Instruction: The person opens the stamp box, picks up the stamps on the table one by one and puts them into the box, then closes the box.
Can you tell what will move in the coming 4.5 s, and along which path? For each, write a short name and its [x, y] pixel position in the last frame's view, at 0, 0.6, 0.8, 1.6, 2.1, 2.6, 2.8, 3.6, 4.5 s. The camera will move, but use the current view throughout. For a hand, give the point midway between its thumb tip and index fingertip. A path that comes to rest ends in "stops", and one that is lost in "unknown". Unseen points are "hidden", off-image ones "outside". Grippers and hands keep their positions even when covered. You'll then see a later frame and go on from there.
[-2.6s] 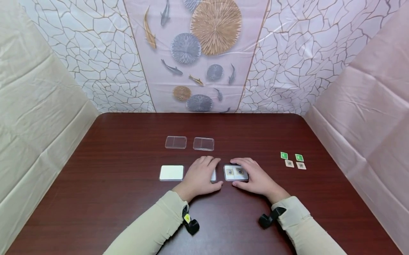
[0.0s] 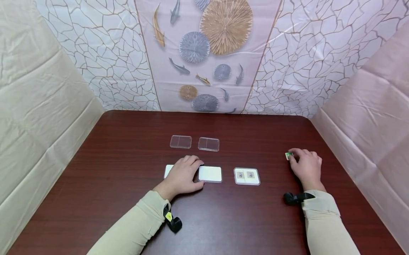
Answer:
green stamp: [289, 156] [279, 150] [269, 149] [241, 152] [222, 159] [205, 170] stops
right hand: [293, 153] [283, 147] [275, 146] [247, 149] [228, 156] [210, 166] [208, 168] [207, 170] [232, 155]

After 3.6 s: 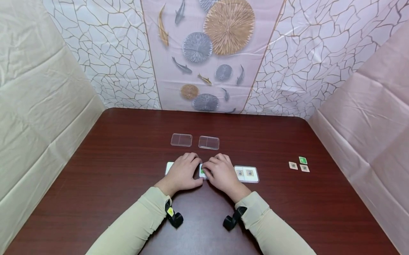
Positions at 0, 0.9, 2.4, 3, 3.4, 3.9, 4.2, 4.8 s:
green stamp: [303, 160] [303, 160] [303, 160] [304, 159] [301, 154] [274, 149] [257, 150] [235, 157]
right hand: [208, 167] [232, 153] [306, 157] [308, 156] [306, 151] [280, 146] [263, 147] [240, 154]

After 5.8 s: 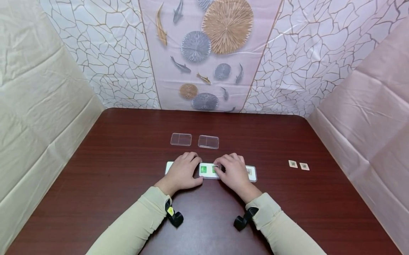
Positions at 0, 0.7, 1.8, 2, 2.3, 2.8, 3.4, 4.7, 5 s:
clear plastic lid: [208, 142] [208, 142] [210, 165] [210, 169] [210, 169] [210, 169] [210, 169] [215, 168] [215, 168]
left hand: [205, 169] [205, 169] [206, 165] [206, 167] [206, 168] [206, 168] [206, 168] [206, 165] [184, 161]
right hand: [219, 166] [220, 145] [218, 164] [218, 168] [218, 170] [218, 171] [218, 171] [252, 162] [284, 154]

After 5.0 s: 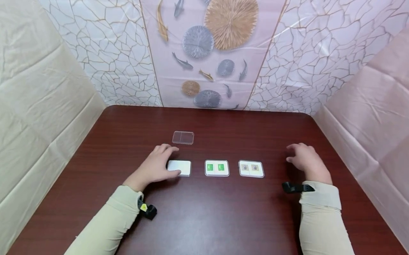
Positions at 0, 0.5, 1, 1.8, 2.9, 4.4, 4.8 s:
beige stamp with brown picture: [298, 163] [297, 161] [299, 161] [226, 143] [177, 161] stops
left hand: [185, 160] [178, 166] [180, 166] stops
right hand: [289, 153] [295, 160] [298, 161] [227, 141] [179, 159] [308, 157] [311, 163]

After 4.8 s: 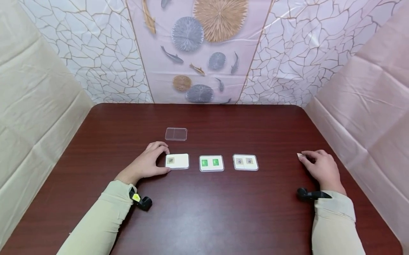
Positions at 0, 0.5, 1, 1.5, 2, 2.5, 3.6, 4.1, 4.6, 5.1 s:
beige stamp with brown picture: [301, 156] [300, 156] [302, 156] [291, 150] [241, 144] [193, 153] [182, 160] stops
right hand: [303, 155] [303, 154] [306, 154] [297, 147] [248, 142] [200, 151] [186, 158] [185, 143] [183, 134] [184, 142]

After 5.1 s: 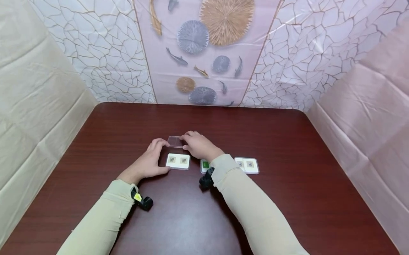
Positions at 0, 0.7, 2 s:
clear plastic lid: [178, 142] [177, 159] [179, 161]
right hand: [186, 143] [187, 160] [187, 163]

